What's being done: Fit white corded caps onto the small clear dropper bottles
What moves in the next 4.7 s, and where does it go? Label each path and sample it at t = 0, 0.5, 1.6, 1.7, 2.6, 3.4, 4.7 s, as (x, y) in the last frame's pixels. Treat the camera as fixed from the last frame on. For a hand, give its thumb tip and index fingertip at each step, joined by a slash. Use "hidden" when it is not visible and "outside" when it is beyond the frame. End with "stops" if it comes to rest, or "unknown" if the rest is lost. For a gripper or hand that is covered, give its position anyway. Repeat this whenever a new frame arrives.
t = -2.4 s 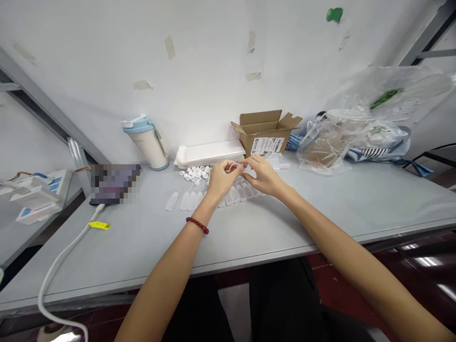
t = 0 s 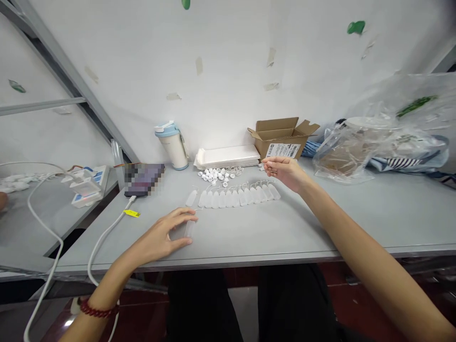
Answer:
small clear dropper bottle: hidden hidden (265, 166) (265, 165) (241, 181) (241, 182) (238, 186)
white corded cap: hidden hidden hidden (215, 169) (233, 179) (233, 176) (230, 179)
left hand: (191, 238)/(199, 222) (225, 176)/(232, 177) (209, 170)/(216, 162) (215, 169)/(221, 168) (233, 182)/(237, 178) (234, 179)/(235, 180) (235, 183)/(237, 181)
right hand: (267, 164)/(264, 163) (278, 167)/(272, 165) (276, 169)/(269, 165) (272, 167)/(267, 162) (242, 186)/(236, 176) (242, 187)/(239, 178) (238, 191)/(234, 177)

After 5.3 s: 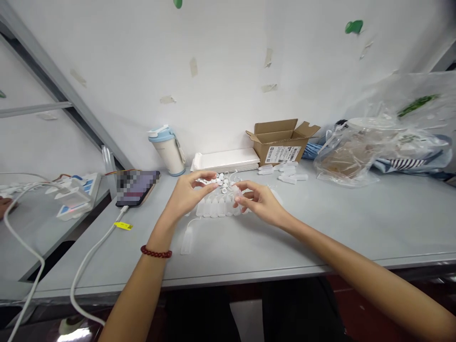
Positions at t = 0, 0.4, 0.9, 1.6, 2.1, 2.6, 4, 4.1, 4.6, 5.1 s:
small clear dropper bottle: (237, 193) (231, 208) (198, 245) (193, 242) stops
white corded cap: (232, 183) (219, 202) (201, 227) (196, 224) stops
left hand: (220, 185)/(219, 178) (238, 220)/(240, 199) (196, 257)/(199, 229) (186, 256)/(191, 225) (189, 253)/(192, 225) (189, 253)/(190, 227) (218, 178)/(229, 178) (216, 174)/(229, 172) (204, 175)/(210, 170) (215, 177)/(215, 177)
right hand: (234, 197)/(231, 189) (228, 207)/(230, 202) (218, 248)/(212, 239) (215, 283)/(198, 258) (214, 297)/(194, 259) (214, 297)/(193, 257) unknown

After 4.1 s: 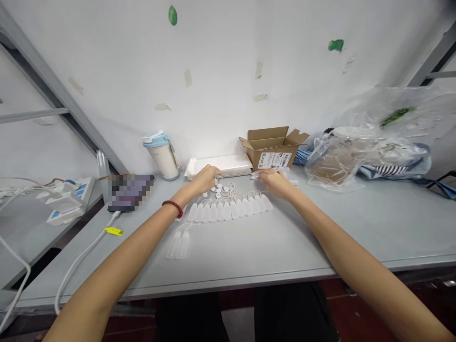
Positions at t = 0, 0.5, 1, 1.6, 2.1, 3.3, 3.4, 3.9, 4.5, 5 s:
small clear dropper bottle: (256, 176) (256, 174) (257, 174) (229, 187) (227, 191) (227, 192) (228, 192) (224, 206) (198, 245) (192, 246)
white corded cap: hidden (199, 177) (206, 180) (216, 185) (218, 184) (221, 185) (222, 186) (214, 203) (202, 228) (197, 229)
left hand: (210, 178)/(223, 177) (197, 180)/(204, 175) (207, 182)/(208, 182) (219, 189)/(219, 187) (221, 188)/(223, 188) (222, 189)/(221, 183) (223, 190)/(224, 180) (226, 217)/(230, 199) (194, 260)/(203, 228) (189, 259)/(197, 230)
right hand: (267, 180)/(258, 179) (268, 182)/(257, 181) (263, 179)/(256, 181) (236, 190)/(235, 192) (232, 195)/(233, 191) (226, 197)/(229, 192) (227, 196)/(230, 191) (222, 203)/(225, 199) (210, 247)/(204, 241) (207, 263)/(197, 248)

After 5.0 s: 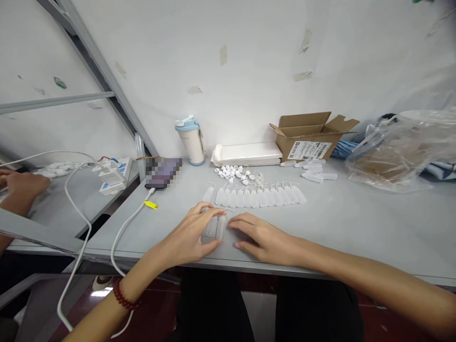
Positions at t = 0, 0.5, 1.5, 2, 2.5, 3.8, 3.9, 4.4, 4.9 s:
small clear dropper bottle: hidden hidden hidden hidden (303, 166) (302, 168) (302, 167) (285, 167) (261, 181)
white corded cap: hidden hidden hidden hidden hidden (236, 160) (237, 160) (240, 160) (250, 168)
left hand: (218, 239)/(226, 213) (209, 240)/(207, 209) (207, 230)/(201, 219) (210, 208)/(203, 206) (255, 180)/(259, 180) (239, 160)/(236, 160) (241, 160)/(239, 161) (245, 162)/(243, 165) (252, 168)/(253, 169)
right hand: (237, 245)/(225, 229) (237, 249)/(221, 232) (234, 249)/(217, 243) (242, 230)/(229, 227) (312, 170)/(300, 165) (309, 177)/(303, 171) (307, 176)/(301, 169) (286, 174)/(282, 166) (266, 188)/(260, 177)

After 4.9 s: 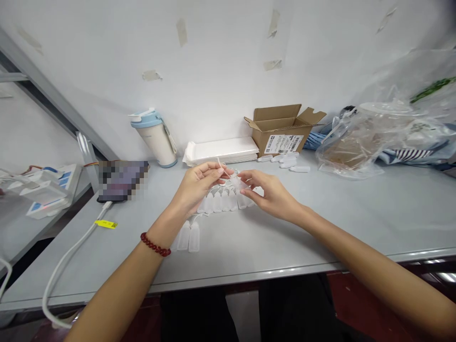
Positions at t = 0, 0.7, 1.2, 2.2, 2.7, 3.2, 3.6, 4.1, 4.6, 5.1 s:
small clear dropper bottle: (237, 182) (239, 184) (238, 185) (209, 238) (202, 239) stops
white corded cap: (223, 169) (229, 174) (231, 178) (211, 220) (208, 219) (206, 218) stops
left hand: (226, 169)/(228, 170) (234, 179)/(235, 177) (236, 184)/(237, 180) (211, 252)/(215, 224) (202, 254)/(204, 227) (186, 253)/(179, 224) (181, 249)/(176, 230) (180, 252)/(177, 232) (179, 252)/(176, 232) (202, 181)/(208, 181)
right hand: (243, 190)/(236, 178) (242, 191)/(233, 178) (237, 194)/(233, 181) (216, 241)/(215, 231) (212, 260)/(207, 234) (209, 258)/(205, 233) (207, 256)/(202, 234) (206, 256)/(202, 233) (206, 255)/(202, 233) (255, 169)/(251, 173)

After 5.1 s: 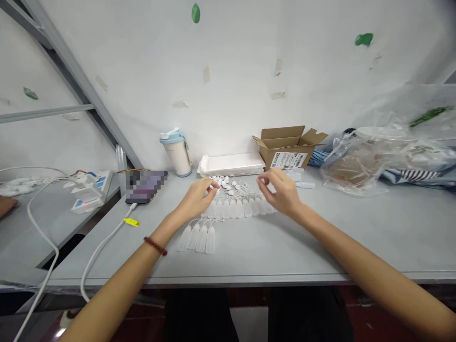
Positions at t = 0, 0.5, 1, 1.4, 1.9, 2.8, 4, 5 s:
small clear dropper bottle: hidden hidden hidden hidden hidden (274, 177) (255, 182) (239, 193)
white corded cap: hidden hidden hidden hidden (242, 193) (218, 173) (226, 183) (236, 185)
left hand: (214, 189)/(219, 191) (231, 193)/(237, 196) (234, 196)/(237, 198) (233, 192)/(235, 196) (241, 195)/(239, 201) (220, 178)/(220, 181) (228, 186)/(228, 189) (235, 192)/(240, 187)
right hand: (260, 182)/(257, 185) (285, 168)/(279, 169) (291, 165)/(286, 164) (291, 168)/(286, 167) (284, 171)/(278, 171) (280, 178)/(269, 176) (261, 185)/(254, 178) (243, 199)/(237, 185)

